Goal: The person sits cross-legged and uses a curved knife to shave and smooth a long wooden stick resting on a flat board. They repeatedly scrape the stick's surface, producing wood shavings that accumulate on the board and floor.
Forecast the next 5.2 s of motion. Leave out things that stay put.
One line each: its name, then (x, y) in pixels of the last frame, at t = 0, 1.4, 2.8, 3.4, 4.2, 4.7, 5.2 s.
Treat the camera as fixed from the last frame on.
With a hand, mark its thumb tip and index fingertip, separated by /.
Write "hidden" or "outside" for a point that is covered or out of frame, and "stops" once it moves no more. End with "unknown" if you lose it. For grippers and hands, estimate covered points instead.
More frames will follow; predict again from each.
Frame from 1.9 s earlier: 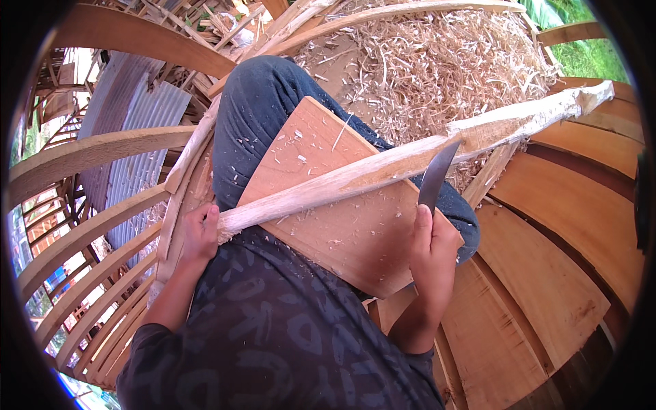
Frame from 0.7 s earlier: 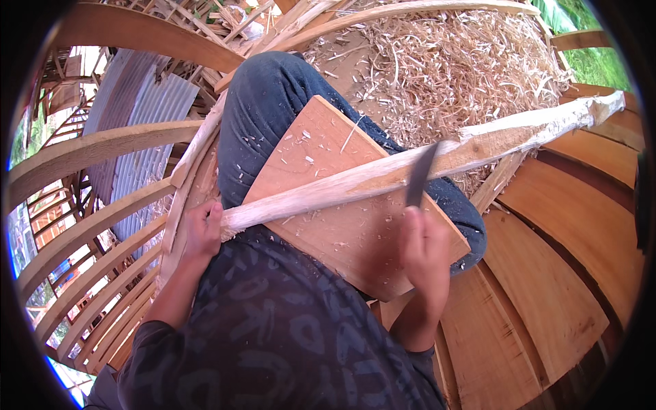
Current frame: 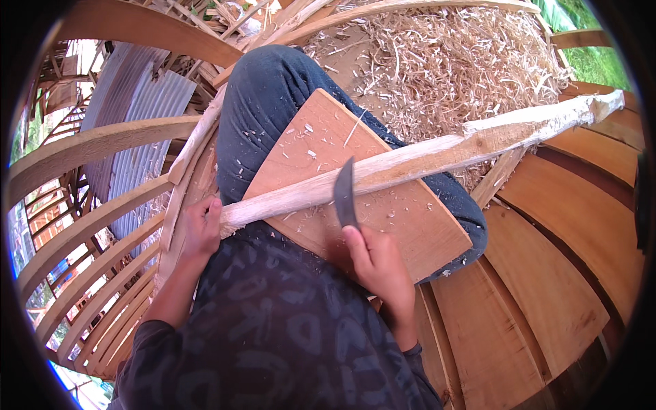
curved metal knife: (344, 201) (472, 174) (316, 194) (315, 196) (353, 213) (365, 209) (352, 209)
long pale wooden stick: (415, 161) (414, 163) (409, 168) (408, 171) (408, 181) (402, 189) (400, 189)
right hand: (361, 225)/(366, 246) (448, 198)/(438, 222) (324, 219)/(336, 237) (324, 221)/(337, 237) (357, 240)/(377, 240) (370, 226)/(396, 247) (362, 229)/(386, 255)

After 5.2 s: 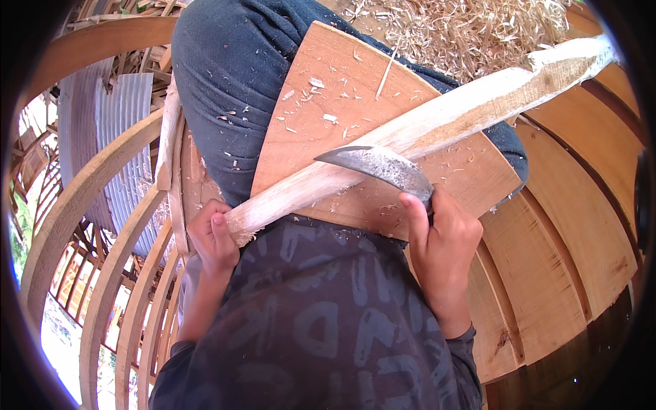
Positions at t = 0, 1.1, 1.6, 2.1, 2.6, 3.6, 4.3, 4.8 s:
curved metal knife: (390, 168) (493, 119) (415, 150) (459, 134) (424, 141) (528, 126) (455, 121) (413, 142)
long pale wooden stick: (433, 125) (425, 113) (427, 109) (429, 103) (424, 107) (423, 106) (409, 111) (411, 110)
left hand: (217, 212)/(228, 220) (221, 219)/(232, 220) (221, 216)/(231, 217) (246, 226)/(236, 216) (261, 238)/(235, 214) (258, 237)/(233, 213) (271, 249)/(232, 214) (281, 253)/(244, 216)
right hand: (410, 192)/(441, 215) (481, 153)/(497, 183) (422, 175)/(452, 197) (464, 170)/(479, 197) (442, 162)/(465, 184) (519, 153)/(509, 180) (475, 147)/(481, 174) (426, 178)/(442, 199)

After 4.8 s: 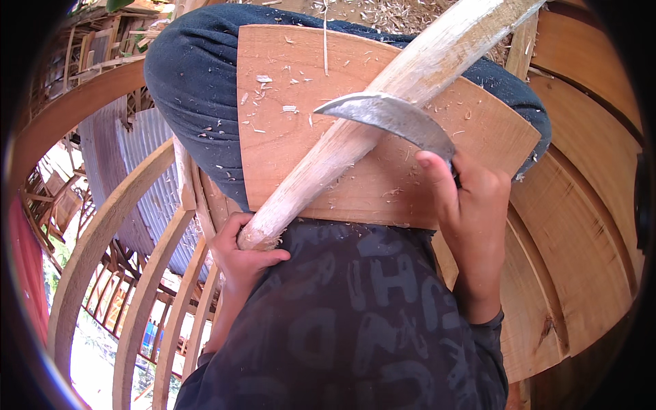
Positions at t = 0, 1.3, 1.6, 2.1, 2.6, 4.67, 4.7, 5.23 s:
curved metal knife: (402, 119) (437, 117) (383, 146) (561, 83) (470, 68) (553, 99) (536, 104) (570, 96)
long pale wooden stick: (405, 87) (404, 83) (403, 83) (411, 86) (400, 82) (424, 89) (423, 91) (417, 90)
left hand: (293, 257)/(257, 224) (301, 256)/(269, 230) (302, 256)/(268, 229) (302, 257)/(268, 231) (299, 255)/(264, 231) (296, 247)/(271, 229) stops
right hand: (422, 155)/(450, 177) (435, 147)/(472, 173) (398, 170)/(441, 188) (555, 109)/(546, 151) (479, 108)/(498, 145) (551, 126)/(539, 166) (526, 132)/(524, 169) (560, 122)/(549, 164)

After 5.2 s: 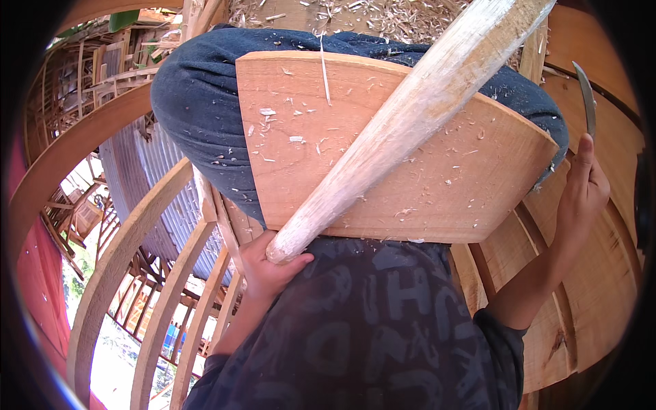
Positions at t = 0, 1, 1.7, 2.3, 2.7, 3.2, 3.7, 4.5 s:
curved metal knife: (587, 100) (461, 132) (502, 98) (608, 83) (455, 83) (604, 87) (556, 67) (510, 54)
long pale wooden stick: (433, 97) (462, 87) (475, 95) (475, 93) (457, 75) (453, 75) (424, 52) (420, 42)
left hand: (313, 257)/(289, 239) (313, 254)/(290, 239) (323, 256)/(294, 238) (324, 257)/(293, 236) (317, 252)/(289, 237) (315, 246)/(292, 231) (300, 243)/(290, 227) (272, 230)/(294, 223)
right hand: (578, 130)/(567, 173) (464, 158)/(506, 186) (512, 138)/(541, 190) (606, 110)/(601, 167) (479, 119)/(517, 160) (598, 110)/(588, 156) (549, 92)/(543, 120) (519, 69)/(538, 115)

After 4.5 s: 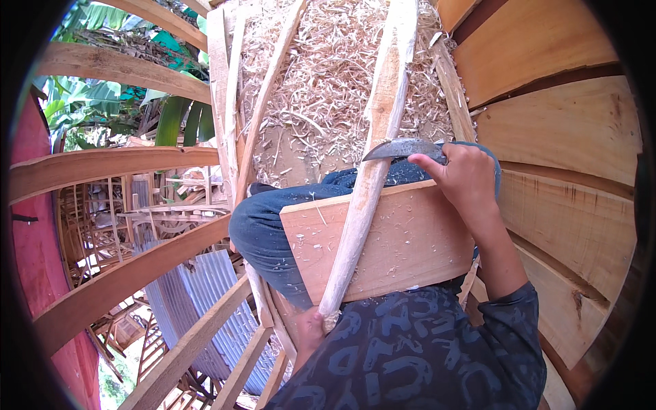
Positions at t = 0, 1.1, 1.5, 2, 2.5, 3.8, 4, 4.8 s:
curved metal knife: (410, 149) (426, 137) (412, 149) (397, 172) (402, 130) (405, 132) (387, 168) (373, 181)
long pale wooden stick: (376, 159) (387, 154) (381, 149) (381, 153) (377, 140) (385, 136) (385, 143) (388, 142)
right hand: (413, 157)/(451, 168) (422, 148)/(462, 163) (409, 169)/(445, 182) (400, 179)/(439, 184) (409, 130)/(448, 141) (408, 144)/(447, 152) (395, 179)/(435, 183) (389, 181)/(430, 184)

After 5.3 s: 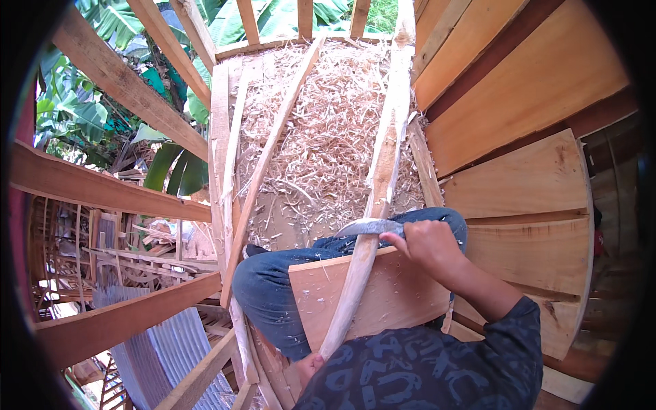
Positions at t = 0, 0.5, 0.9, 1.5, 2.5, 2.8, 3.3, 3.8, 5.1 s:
curved metal knife: (375, 227) (395, 201) (401, 187) (461, 143) (381, 244) (380, 246) (380, 231) (409, 169) (424, 200)
long pale wooden stick: (378, 207) (380, 206) (371, 207) (379, 206) (364, 214) (364, 220) (359, 216) (354, 214) (353, 216)
left hand: (319, 353)/(323, 357) (318, 353)/(322, 357) (316, 354)/(321, 357) (318, 350)/(321, 355) (309, 352)/(314, 361) (310, 354)/(315, 363) (308, 355)/(316, 366) (310, 359)/(322, 366) (295, 359)/(314, 363)
right hand: (386, 236)/(415, 239) (398, 218)/(426, 225) (407, 196)/(431, 206) (466, 152)/(475, 176) (389, 255)/(416, 257) (386, 258)/(414, 258) (387, 242)/(415, 243) (413, 185)/(432, 198) (426, 211)/(438, 228)

